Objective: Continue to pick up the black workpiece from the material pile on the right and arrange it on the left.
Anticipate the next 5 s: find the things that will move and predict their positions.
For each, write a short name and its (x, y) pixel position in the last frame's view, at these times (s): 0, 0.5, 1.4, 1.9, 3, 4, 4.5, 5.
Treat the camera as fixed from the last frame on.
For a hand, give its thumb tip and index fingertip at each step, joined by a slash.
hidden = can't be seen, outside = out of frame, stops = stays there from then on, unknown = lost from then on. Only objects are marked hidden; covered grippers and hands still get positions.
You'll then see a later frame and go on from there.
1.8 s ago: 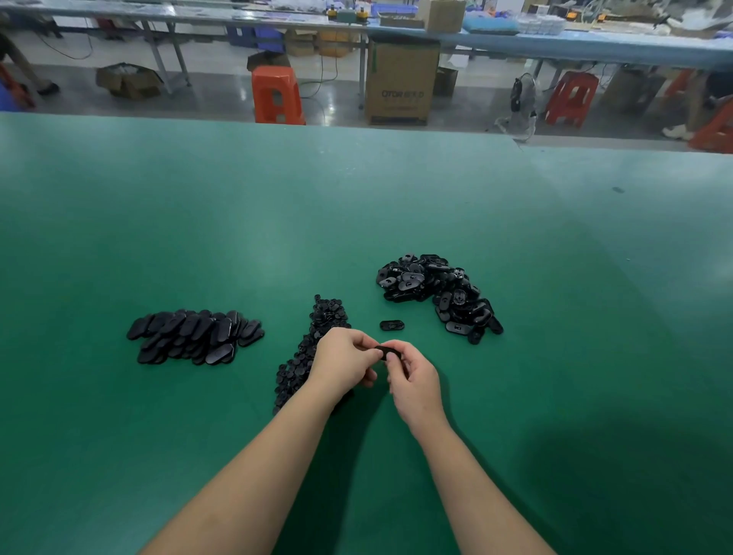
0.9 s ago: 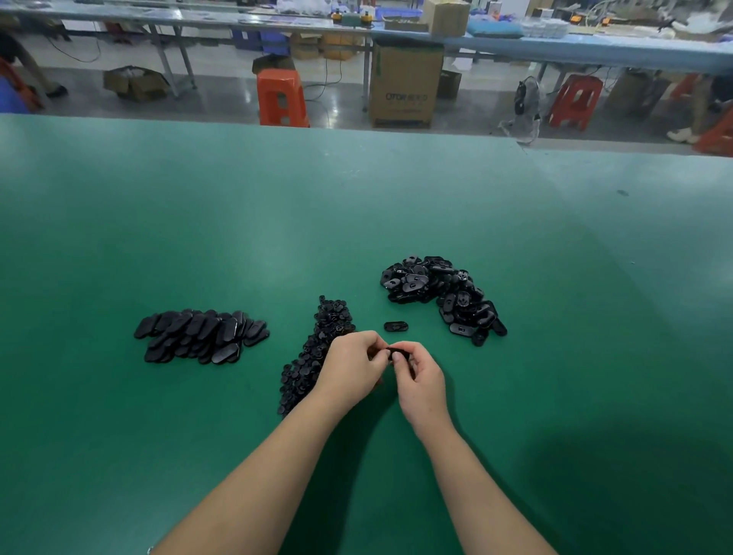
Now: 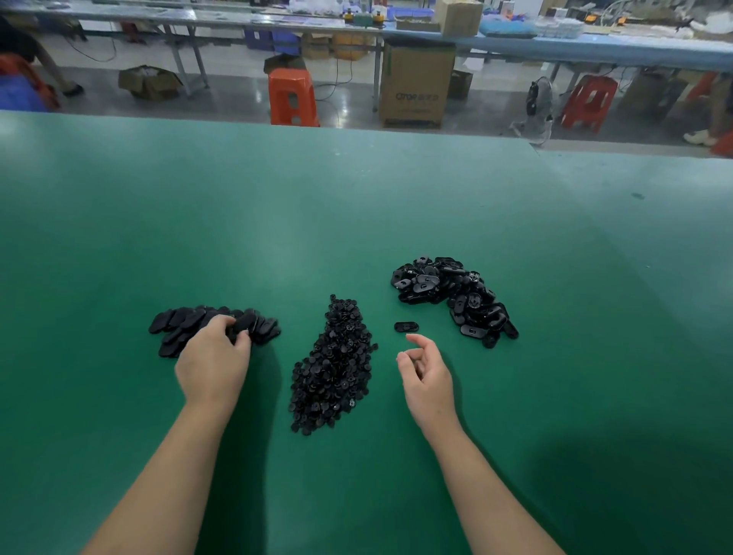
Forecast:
black oval plastic workpiece: (242, 324) (242, 345) stops
black oval plastic workpiece: (405, 326) (405, 326) (405, 326) (401, 326) (391, 336) (392, 342) stops
left hand: (240, 330)/(229, 321) (298, 338)/(303, 338) (300, 342)/(298, 351) (298, 345)/(300, 342) (296, 344)/(301, 339) (296, 347)/(300, 339) (294, 347)/(300, 340) (338, 349)/(344, 341)
right hand: (400, 353)/(404, 337) (401, 356)/(401, 340) (401, 359)/(395, 353) (405, 340)/(399, 325) (401, 344)/(393, 334) (394, 351)/(396, 347) (384, 352)/(387, 353) (401, 351)/(394, 345)

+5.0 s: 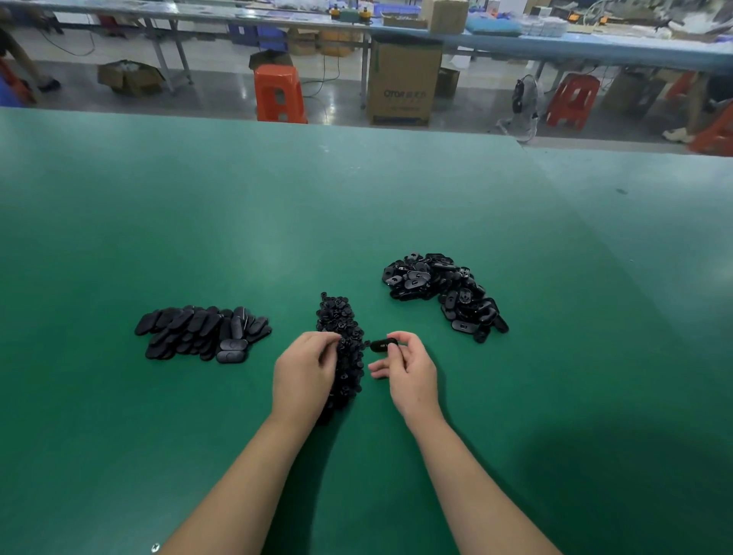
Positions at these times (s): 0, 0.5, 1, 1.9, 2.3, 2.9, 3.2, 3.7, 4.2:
black oval plastic workpiece: (384, 344) (385, 343) (381, 344) (387, 346) (388, 345) (379, 346) (323, 325) (222, 326) (226, 333)
left hand: (331, 346)/(336, 338) (371, 342)/(377, 341) (379, 342)/(371, 331) (377, 351)/(379, 355) (379, 350)/(383, 353) (378, 352)/(382, 339) (318, 334)/(312, 322) (229, 324)/(220, 317) (282, 357)/(288, 349)

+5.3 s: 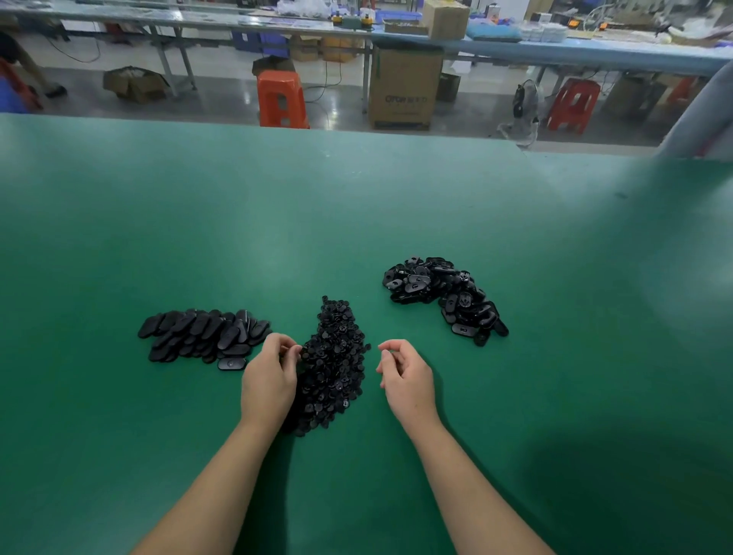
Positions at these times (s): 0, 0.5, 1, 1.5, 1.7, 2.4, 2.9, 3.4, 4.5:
black oval plastic workpiece: (464, 330) (461, 328) (436, 350) (405, 341) (390, 342) (379, 348) (377, 345) (381, 348) (386, 351)
left hand: (294, 349)/(294, 352) (295, 348)/(294, 351) (295, 350)/(296, 353) (292, 350)/(298, 344) (291, 351)/(298, 347) (325, 342)/(329, 338) (364, 343)/(366, 345) (370, 347)/(375, 349) (376, 352)/(374, 355)
right hand: (386, 354)/(377, 354) (460, 335)/(463, 324) (442, 348)/(444, 335) (406, 344)/(407, 343) (392, 353)/(391, 339) (388, 353)/(382, 349) (386, 354)/(379, 348) (386, 354)/(378, 350) (387, 353)/(382, 354)

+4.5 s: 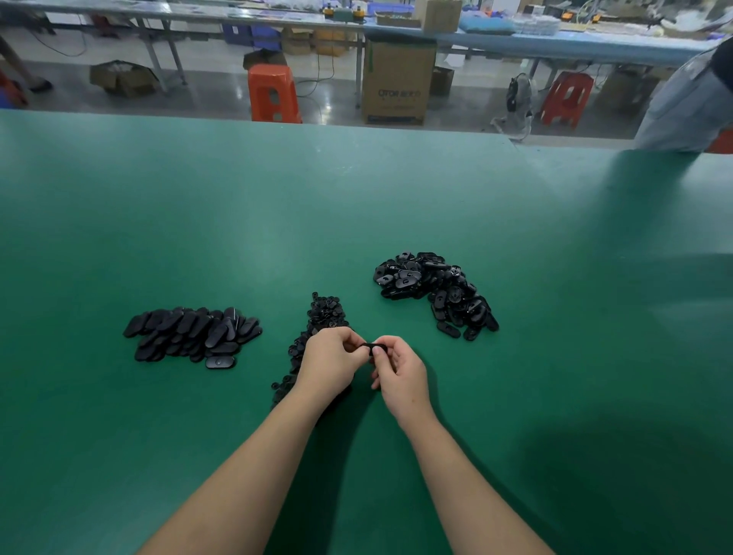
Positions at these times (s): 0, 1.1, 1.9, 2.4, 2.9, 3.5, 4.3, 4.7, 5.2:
black oval plastic workpiece: (448, 330) (448, 330) (448, 330) (448, 330) (448, 330) (448, 330) (404, 351) (393, 337) (377, 344)
left hand: (366, 348)/(364, 352) (363, 351)/(371, 334) (249, 331)/(252, 327) (271, 380)/(277, 366) (280, 377)/(278, 376) (287, 343)/(290, 340) (284, 343)/(288, 340) (284, 340)/(286, 331) (282, 341)/(287, 333)
right hand: (377, 350)/(371, 350) (377, 347)/(373, 351) (375, 346)/(368, 347) (376, 349)/(368, 350) (375, 349)/(365, 352) (366, 355)/(358, 356) (412, 349)/(416, 337) (398, 341)/(400, 342) (382, 353)/(381, 342)

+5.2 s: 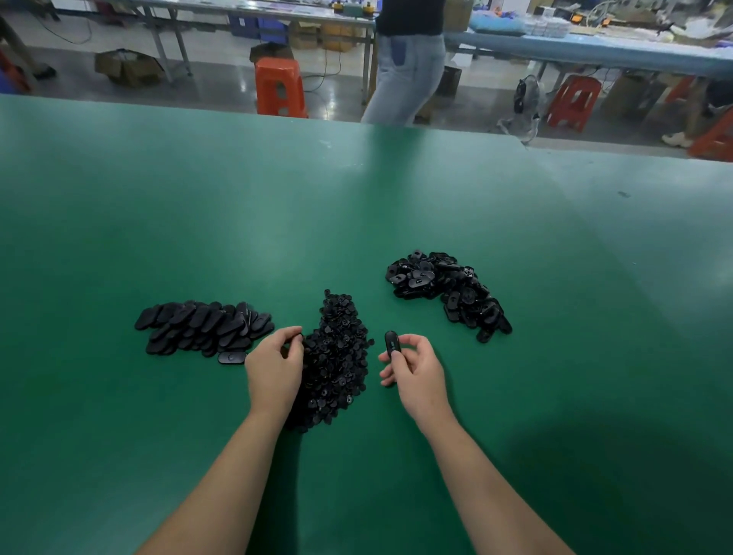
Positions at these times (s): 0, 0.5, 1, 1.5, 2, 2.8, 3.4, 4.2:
left hand: (295, 339)/(301, 330) (302, 338)/(310, 335) (371, 339)/(373, 338) (372, 342)/(374, 340) (372, 343)/(378, 345) (381, 351)/(378, 350) (379, 350)/(377, 354) (385, 348)/(387, 353)
right hand: (396, 353)/(396, 342) (384, 355)/(379, 353) (390, 356)/(382, 343) (389, 354)/(382, 343) (387, 353)/(383, 345) (390, 352)/(387, 350) (391, 351)/(386, 350) (396, 348)/(395, 348)

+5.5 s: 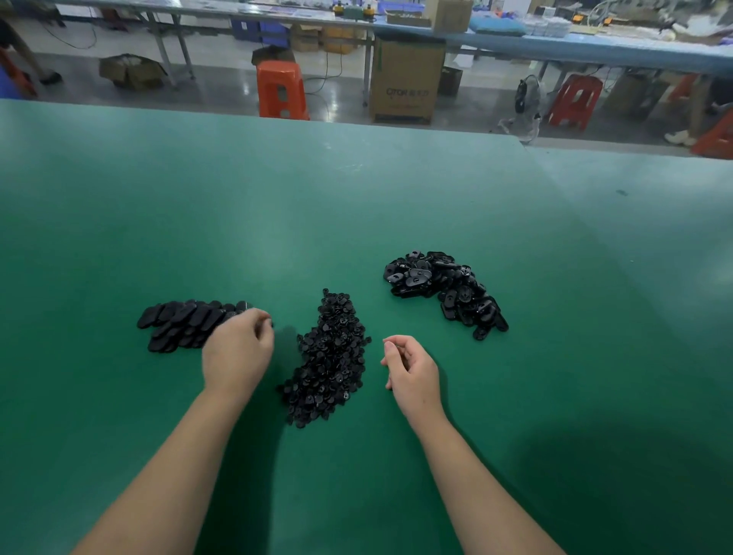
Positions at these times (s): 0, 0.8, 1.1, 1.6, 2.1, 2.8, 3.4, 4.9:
black oval plastic workpiece: hidden hidden hidden hidden hidden (410, 275) (381, 330) (377, 330)
left hand: (263, 321)/(265, 318) (296, 336)/(298, 334) (296, 334)/(300, 331) (296, 334)/(302, 319) (294, 331)/(300, 325) (297, 330)/(298, 319) (296, 330)/(297, 315) (363, 326)/(371, 327)
right hand: (389, 343)/(381, 346) (389, 347)/(381, 349) (389, 346)/(381, 350) (388, 348)/(380, 351) (396, 296)/(388, 289) (418, 277)/(414, 274) (381, 338)/(380, 326) (381, 336)/(374, 325)

